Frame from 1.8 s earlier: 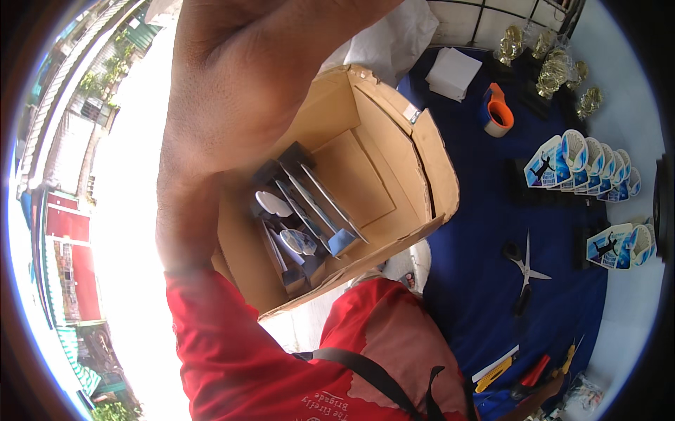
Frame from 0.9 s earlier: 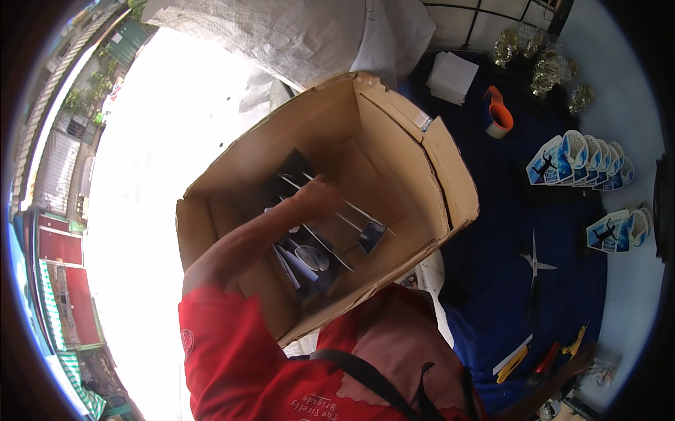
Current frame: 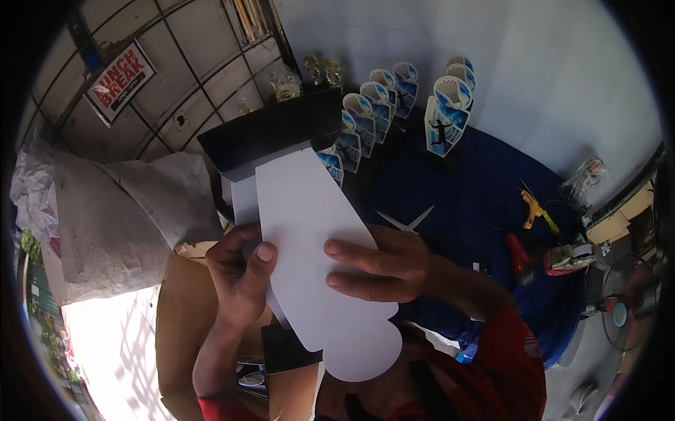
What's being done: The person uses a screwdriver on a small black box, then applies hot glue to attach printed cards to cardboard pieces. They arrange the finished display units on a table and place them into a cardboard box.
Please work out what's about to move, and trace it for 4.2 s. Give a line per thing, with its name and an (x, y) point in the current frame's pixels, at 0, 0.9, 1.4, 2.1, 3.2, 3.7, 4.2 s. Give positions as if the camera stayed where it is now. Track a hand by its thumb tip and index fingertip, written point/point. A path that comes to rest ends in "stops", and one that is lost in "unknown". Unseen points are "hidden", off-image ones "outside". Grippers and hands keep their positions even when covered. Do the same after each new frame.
open cardboard box: (211, 337) (211, 337) (211, 337) (211, 337) (259, 389) (219, 347) (199, 352)
black-handled scissors: (407, 228) (407, 234) (577, 289) hidden hidden hidden hidden
large badminton trophy with black base: (322, 258) (436, 127) stops
large badminton trophy with black base: (248, 216) (333, 135) (378, 144) (395, 183) stops
left hand: (269, 248)/(273, 229) (328, 151)/(320, 143) (379, 149)/(359, 133) (492, 191)/(459, 149) outside (166, 388)/(168, 389) (159, 371)/(143, 366)
right hand: (337, 281)/(321, 275) (417, 253)/(429, 243) (575, 316)/(583, 303) (610, 312)/(612, 248) (280, 275)/(277, 275) (262, 193)/(261, 191) (227, 255)/(218, 237)

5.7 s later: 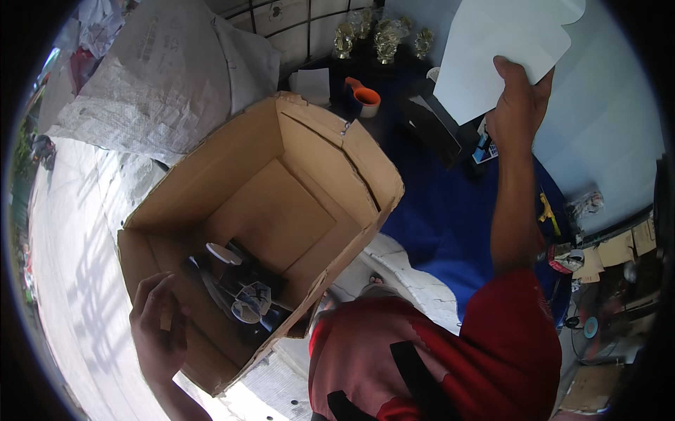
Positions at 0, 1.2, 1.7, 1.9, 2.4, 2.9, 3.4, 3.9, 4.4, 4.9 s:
large badminton trophy with black base: (496, 53) (487, 125) stops
small badminton trophy with black base: hidden (322, 221) (490, 111) (539, 151) (521, 181) stops
small badminton trophy with black base: hidden hidden (229, 256) (212, 194) (480, 177) (504, 187) stops
bunch of small trophies: (243, 300) (243, 300) (243, 300) (243, 300) (243, 300) (243, 300) (243, 300) (252, 304) (252, 293) (184, 223)
left hand: (179, 308)/(172, 276) (299, 250)/(301, 220) (212, 261)/(212, 248) (178, 207)/(177, 193) (475, 174)/(472, 169) (501, 166)/(508, 136) (241, 168)/(213, 104) (155, 326)/(129, 304) (135, 339)/(107, 320) (66, 271)/(27, 243)
right hand: (493, 61)/(500, 43) (365, 225)/(353, 165) (498, 117)/(495, 111) (543, 158)/(539, 153) (518, 187)/(517, 184) (540, 191)/(556, 190) (393, 222)/(375, 178) (251, 282)/(245, 288) (252, 275)/(251, 272) (248, 185)/(230, 157)

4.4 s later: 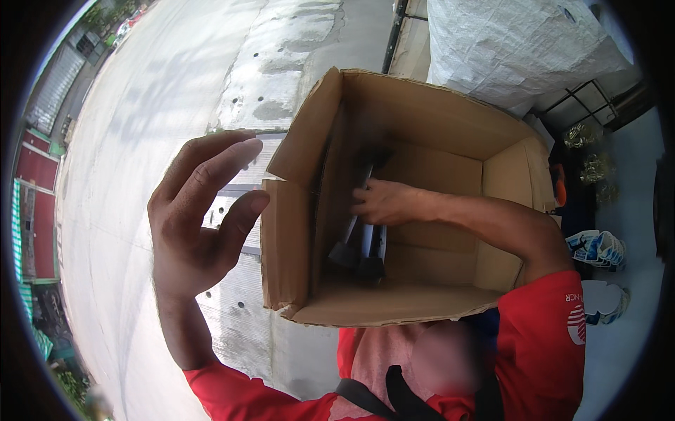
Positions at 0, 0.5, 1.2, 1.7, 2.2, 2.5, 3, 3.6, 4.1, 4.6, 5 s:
bunch of small trophies: (364, 232) (529, 201) (587, 353) (575, 337) (567, 354) (567, 354) (567, 354) (567, 354) hidden hidden hidden
dark cloth rag: hidden hidden hidden hidden (361, 380) (361, 380) (361, 380) (361, 380) (361, 380) (362, 392) (377, 397)
left hand: (268, 195)/(264, 141) (407, 36)/outside unknown
right hand: (378, 218)/(380, 216) (550, 218)/(567, 193) (594, 339)/(590, 345) (592, 318)/(590, 324) unknown

